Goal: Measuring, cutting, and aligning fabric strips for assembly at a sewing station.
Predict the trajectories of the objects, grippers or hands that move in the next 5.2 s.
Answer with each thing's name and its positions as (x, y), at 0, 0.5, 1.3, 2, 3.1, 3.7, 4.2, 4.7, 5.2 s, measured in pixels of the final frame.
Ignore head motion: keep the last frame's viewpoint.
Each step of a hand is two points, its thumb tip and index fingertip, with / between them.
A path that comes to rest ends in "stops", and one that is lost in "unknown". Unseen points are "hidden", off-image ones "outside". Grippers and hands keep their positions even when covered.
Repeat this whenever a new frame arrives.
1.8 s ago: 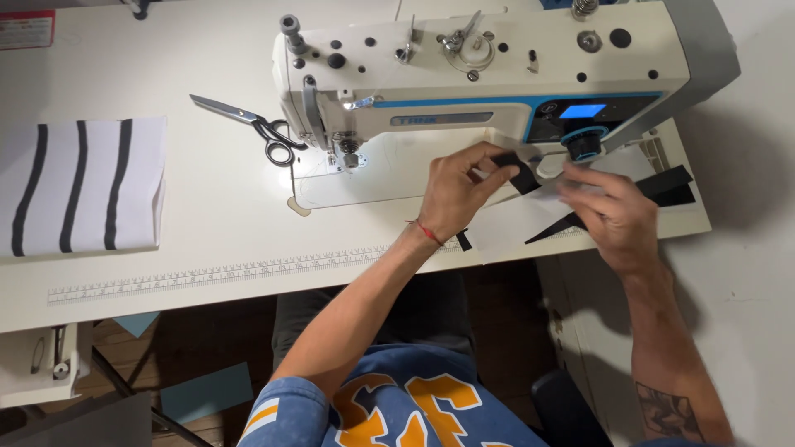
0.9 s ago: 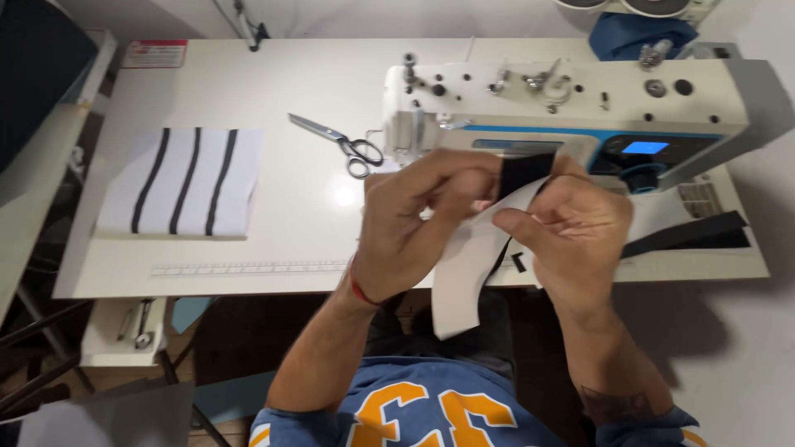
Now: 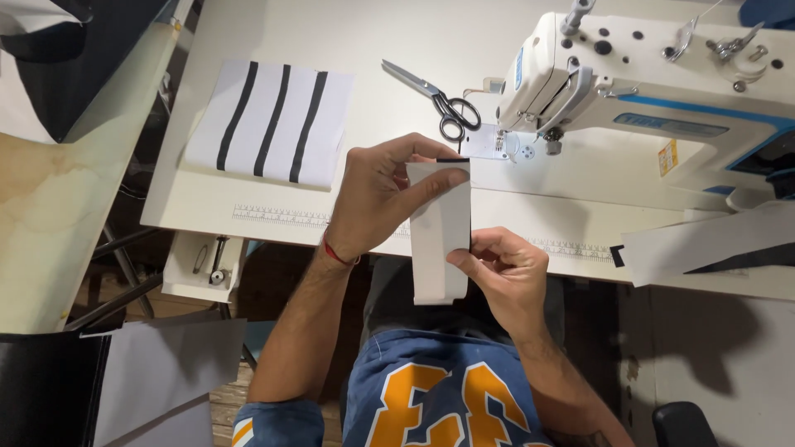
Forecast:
white fabric strip: (440, 232) (458, 230) (473, 207) (482, 205) (485, 202) (483, 205) (482, 203) (481, 204) (479, 209)
black fabric strip: (471, 230) (484, 231) (492, 204) (503, 196) hidden hidden hidden hidden hidden
black-handled scissors: (439, 98) (439, 98) (438, 68) (432, 50) stops
left hand: (459, 181)/(459, 163) (476, 153)/(479, 149) (485, 150)/(480, 149) (496, 149)/(494, 149) (493, 149)/(486, 149) (498, 145)/(482, 146) (503, 140)/(485, 139) (502, 141)/(485, 138) (495, 188)/(496, 167)
right hand: (450, 253)/(461, 245) (471, 260)/(492, 223) (489, 226)/(484, 204) (493, 228)/(496, 211) (504, 224)/(502, 205) (502, 218)/(503, 199) (499, 216)/(500, 196) (497, 217)/(499, 196) (492, 225)/(497, 200)

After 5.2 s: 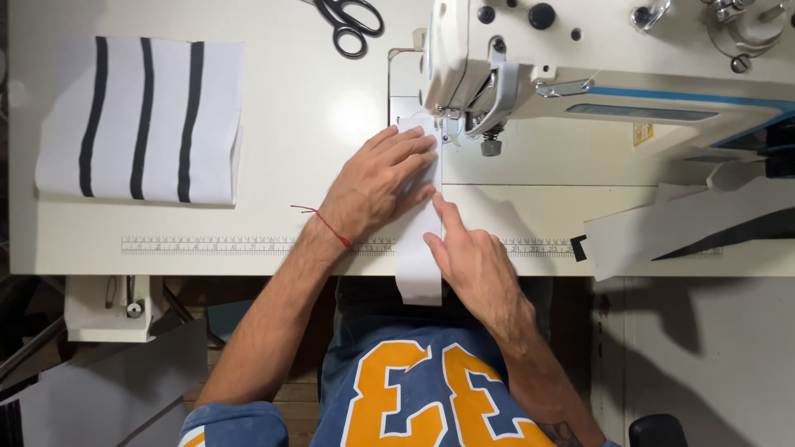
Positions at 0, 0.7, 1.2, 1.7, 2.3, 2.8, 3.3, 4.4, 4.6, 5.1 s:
white fabric strip: (420, 214) (421, 212) (420, 212) (418, 211) (420, 212) (418, 240) (419, 238) (420, 211) (422, 198) (423, 193)
left hand: (436, 187)/(436, 159) (437, 231)/(436, 161) (435, 230)/(430, 165) (433, 235)/(430, 169) (436, 233)/(435, 177) (436, 235)/(436, 189) (432, 235)/(436, 188) (434, 223)/(438, 165) (434, 209)/(439, 160) (423, 150)/(426, 125)
right hand: (433, 237)/(439, 202) (510, 149)/(527, 130) (654, 194)/(731, 180) (661, 203)/(684, 181) (427, 292)/(452, 308) (432, 294)/(431, 292) (431, 300)/(449, 280) (434, 293)/(442, 256) (436, 288)/(441, 253) (434, 288)/(435, 255)

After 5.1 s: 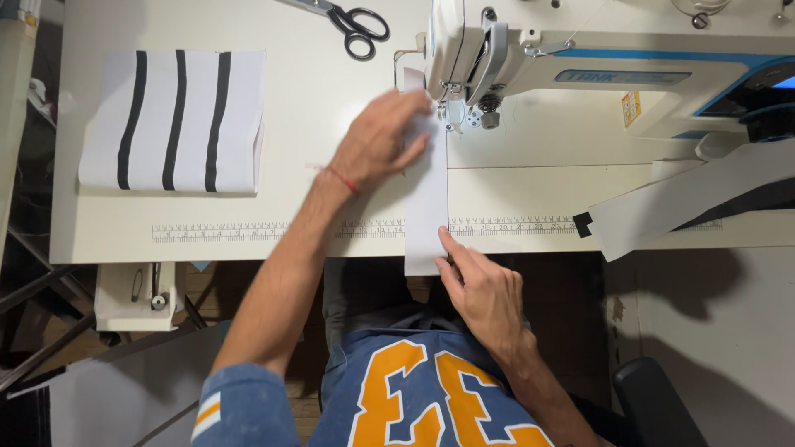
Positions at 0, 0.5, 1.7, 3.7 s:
white fabric strip: (426, 174) (426, 174) (422, 163) (414, 161)
left hand: (425, 137)/(427, 114) (438, 62)/(436, 60) (426, 68)/(416, 73) (429, 42)/(417, 58)
right hand: (439, 260)/(439, 229) (434, 243)/(441, 235) (427, 242)/(439, 226) (403, 222)/(416, 173)

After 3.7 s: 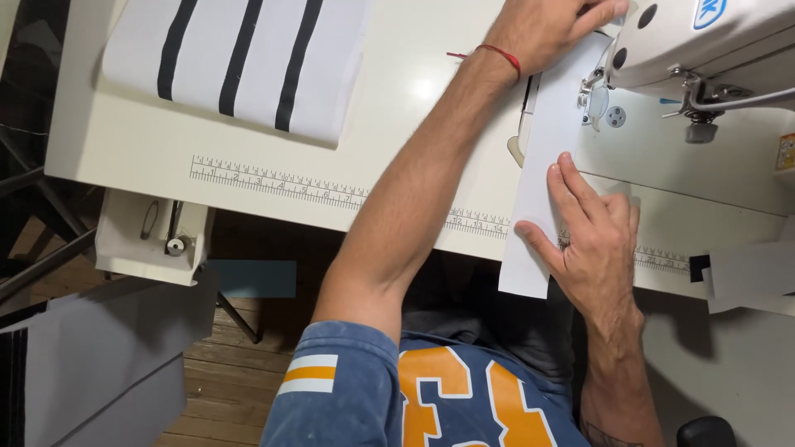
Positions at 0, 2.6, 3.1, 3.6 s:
white fabric strip: (548, 151) (581, 87) (583, 83) (586, 78)
right hand: (517, 223)/(552, 168) (558, 175)/(581, 131) (559, 234)/(559, 207) (561, 231)/(565, 203)

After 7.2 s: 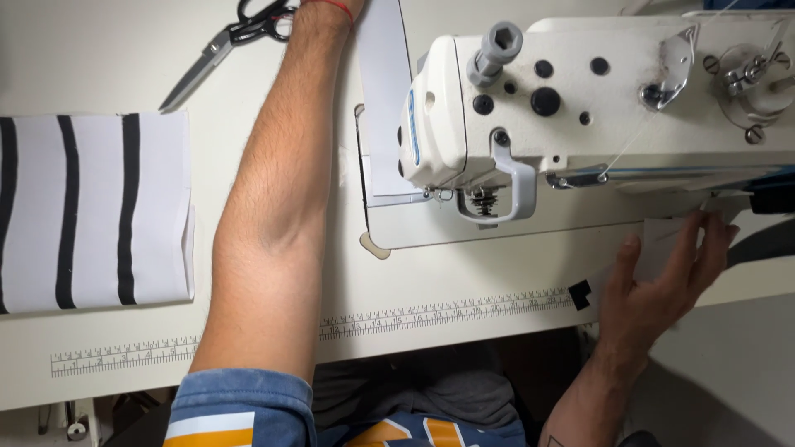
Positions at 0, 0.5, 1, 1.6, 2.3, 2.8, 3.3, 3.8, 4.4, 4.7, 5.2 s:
white fabric strip: hidden hidden hidden (409, 101) (248, 158) (135, 226) (115, 233) (45, 293) (34, 315) outside outside
black fabric strip: hidden hidden hidden hidden (356, 173) (248, 191) (212, 197) (152, 213) (144, 235) (131, 384) outside
black-handled scissors: (231, 37) (231, 37) (231, 37) (201, 103) (307, 366) (344, 300) (269, 289) (219, 305) (252, 319) (379, 284) (448, 283)
right hand: (637, 237)/(703, 215) (619, 239)/(666, 215) (293, 233)/(259, 194) (235, 73)/(196, 56) (306, 431)/(284, 401) (356, 302)/(326, 332) (258, 308)/(263, 319) (207, 347)/(217, 349) (240, 359)/(250, 350) (389, 339)/(394, 287) (472, 307)/(453, 260)

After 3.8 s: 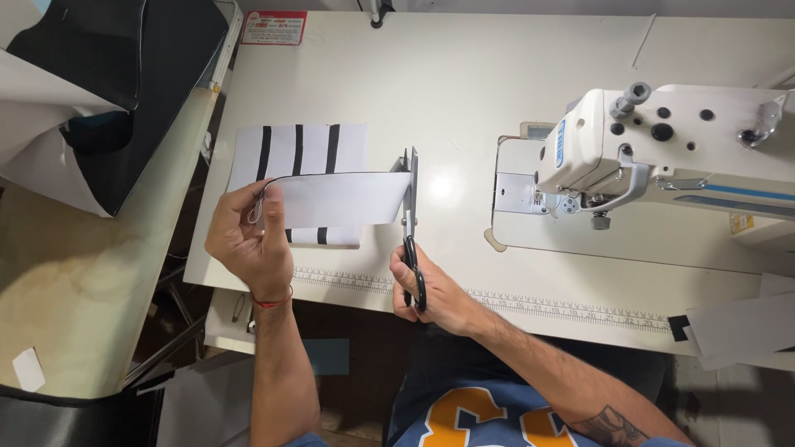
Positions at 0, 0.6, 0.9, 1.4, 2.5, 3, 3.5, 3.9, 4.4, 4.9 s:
white fabric strip: (333, 200) (335, 206) (310, 277) outside (486, 264) (485, 332) (470, 343) (474, 352) (435, 340) (385, 329)
black fabric strip: (395, 168) (396, 176) (409, 232) (451, 398) (511, 324) (525, 311) (525, 339) (521, 317) (459, 301) (409, 304)
black-handled scissors: (410, 236) (435, 244) (514, 254) (568, 266) (560, 276) (560, 276) (560, 276) (560, 276) (568, 257) (525, 341)
left hand: (272, 190)/(267, 185) (258, 201)/(256, 195) (286, 245)/(278, 233) (442, 393)/(430, 365) (494, 321)/(511, 299) (492, 369)/(476, 338) (491, 345)/(493, 346) (479, 323)/(488, 329) (439, 305)/(448, 304) (395, 300)/(398, 310)
right hand: (395, 262)/(389, 274) (415, 274)/(416, 276) (510, 301)/(518, 267) (583, 295)/(574, 251) (517, 295)/(496, 289) (516, 331)/(534, 339) (531, 334)/(545, 360) (534, 289)/(531, 297) (602, 295)/(610, 254) (535, 384)/(509, 356)

